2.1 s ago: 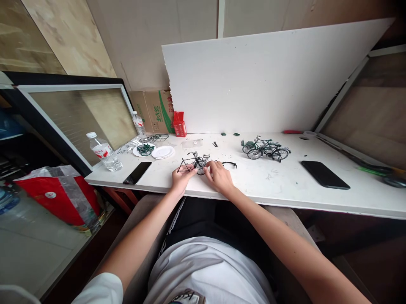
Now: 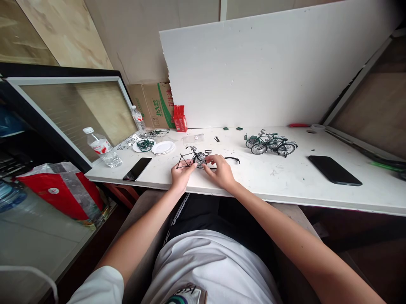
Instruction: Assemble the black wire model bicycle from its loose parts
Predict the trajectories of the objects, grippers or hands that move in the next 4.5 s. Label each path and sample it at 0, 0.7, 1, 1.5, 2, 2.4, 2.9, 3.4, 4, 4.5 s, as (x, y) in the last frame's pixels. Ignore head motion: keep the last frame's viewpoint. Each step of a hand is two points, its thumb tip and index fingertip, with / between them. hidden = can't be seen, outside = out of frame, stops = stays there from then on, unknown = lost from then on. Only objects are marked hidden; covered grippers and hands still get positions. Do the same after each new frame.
black model bicycle frame with handlebars: (190, 157) (194, 160) (194, 160) (194, 160) (193, 159) (195, 161) (194, 160) (194, 161) (196, 161) (197, 163)
left hand: (197, 164)/(190, 161) (200, 166)/(193, 163) (200, 166)/(194, 163) (200, 166)/(194, 163) (199, 166)/(193, 162) (200, 167)/(194, 163) (199, 166)/(193, 163) (200, 166)/(194, 163) (201, 167)/(195, 164) (203, 169)/(198, 166)
right hand: (205, 164)/(205, 161) (205, 164)/(206, 167) (206, 163)/(209, 169) (205, 165)/(208, 168) (206, 166)/(207, 167) (206, 166)/(209, 170) (207, 166)/(207, 167) (206, 166)/(207, 170) (207, 166)/(207, 168) (209, 168)/(209, 171)

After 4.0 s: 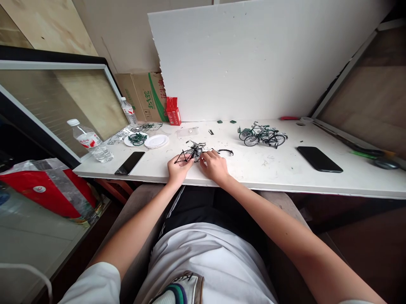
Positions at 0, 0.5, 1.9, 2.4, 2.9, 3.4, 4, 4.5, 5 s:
black model bicycle frame with handlebars: (190, 153) (192, 155) (194, 160) (193, 163) (198, 166) (196, 176) (200, 172) (186, 174) (189, 169)
left hand: (195, 159)/(190, 156) (198, 161)/(193, 158) (195, 162)/(194, 158) (186, 179)/(177, 165) (193, 208)/(199, 206) (186, 209)/(191, 200) (188, 213)/(194, 208) (192, 175)/(195, 159) (194, 165)/(197, 158)
right hand: (202, 158)/(202, 160) (203, 159)/(203, 163) (200, 160)/(205, 163) (203, 157)/(204, 161) (210, 165)/(212, 169) (211, 176)/(207, 172) (212, 172)/(211, 172) (201, 172)/(198, 173) (197, 164)/(194, 163)

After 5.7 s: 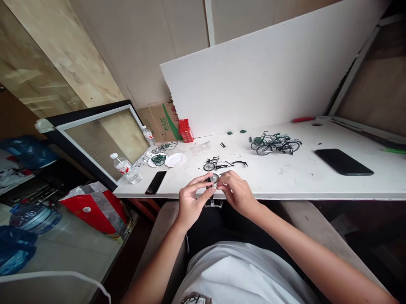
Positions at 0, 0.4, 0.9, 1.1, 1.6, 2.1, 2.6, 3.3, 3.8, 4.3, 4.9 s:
black model bicycle frame with handlebars: (212, 193) (213, 193) (210, 186) (206, 184) (211, 187) (201, 180) (206, 186) (207, 187) (204, 188) (206, 191) (205, 192)
left hand: (214, 189)/(215, 183) (216, 189)/(217, 183) (214, 182)/(215, 178) (211, 180)/(211, 176) (214, 182)/(214, 179) (208, 181)/(212, 177) (209, 182)/(210, 178) (210, 186)/(212, 182) stops
right hand: (219, 186)/(218, 187) (219, 185)/(219, 189) (218, 172)/(223, 187) (216, 174)/(216, 180) (220, 178)/(216, 182) (214, 176)/(214, 185) (214, 180)/(214, 182) (214, 178)/(215, 192) (213, 186)/(212, 186) stops

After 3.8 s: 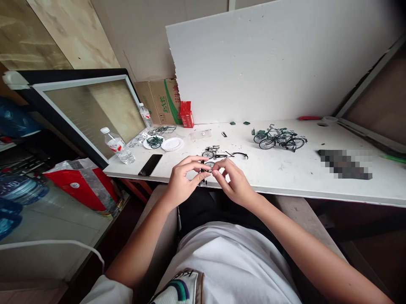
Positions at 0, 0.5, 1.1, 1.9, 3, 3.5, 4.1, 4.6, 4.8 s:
black model bicycle frame with handlebars: (205, 174) (206, 178) (205, 178) (206, 179) (205, 179) (204, 183) (210, 184) stops
left hand: (210, 173)/(212, 169) (213, 176)/(214, 172) (212, 174)/(213, 171) (212, 177)/(214, 172) (212, 176)/(204, 158) (211, 175)/(206, 166) (214, 178)/(213, 171) stops
right hand: (214, 173)/(213, 173) (216, 169)/(219, 180) (214, 171)/(214, 174) (216, 169)/(216, 182) (214, 168)/(216, 178) (216, 177)/(211, 174) (219, 174)/(217, 173) (221, 170)/(222, 184) (222, 169)/(222, 184)

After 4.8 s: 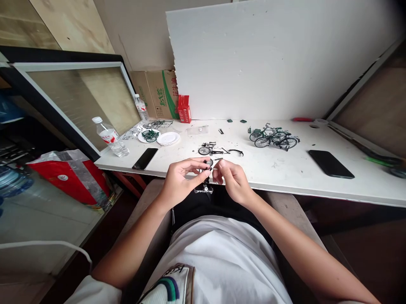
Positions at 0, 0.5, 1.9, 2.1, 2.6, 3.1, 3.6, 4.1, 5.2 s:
black model bicycle frame with handlebars: (206, 179) (203, 176) (200, 178) (192, 172) (191, 172) (188, 167) (191, 166) (191, 165) (198, 191)
loose black spoked model wheel: (207, 163) (207, 163) (207, 163) (207, 163) (207, 163) (205, 171) (206, 170) (212, 162) (206, 181)
left hand: (211, 173)/(210, 168) (208, 173)/(208, 169) (206, 172)/(204, 168) (200, 169)/(198, 166) (197, 170)/(196, 167) (192, 163)/(189, 160) (193, 167)/(190, 161) (191, 164)/(189, 159) (206, 187)/(203, 185)
right hand: (219, 163)/(218, 179) (214, 163)/(216, 182) (216, 164)/(210, 172) (214, 163)/(213, 158) (205, 177)/(206, 166) (206, 178)/(204, 175) (207, 177)/(206, 174) (216, 164)/(215, 163) (217, 167)/(212, 168)

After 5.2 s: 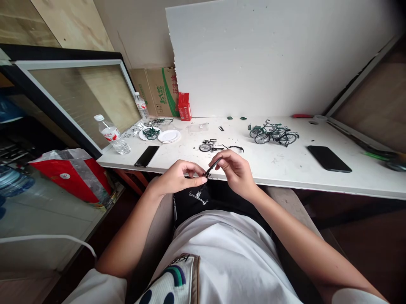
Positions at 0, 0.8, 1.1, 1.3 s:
loose black spoked model wheel: hidden (209, 167) (213, 163) (216, 160)
left hand: (208, 180)/(206, 179) (209, 179)/(211, 177) (210, 176)/(211, 172) (210, 179)/(207, 166)
right hand: (220, 161)/(214, 162) (210, 167)/(209, 162) (211, 163)/(210, 157) (213, 161)/(213, 156)

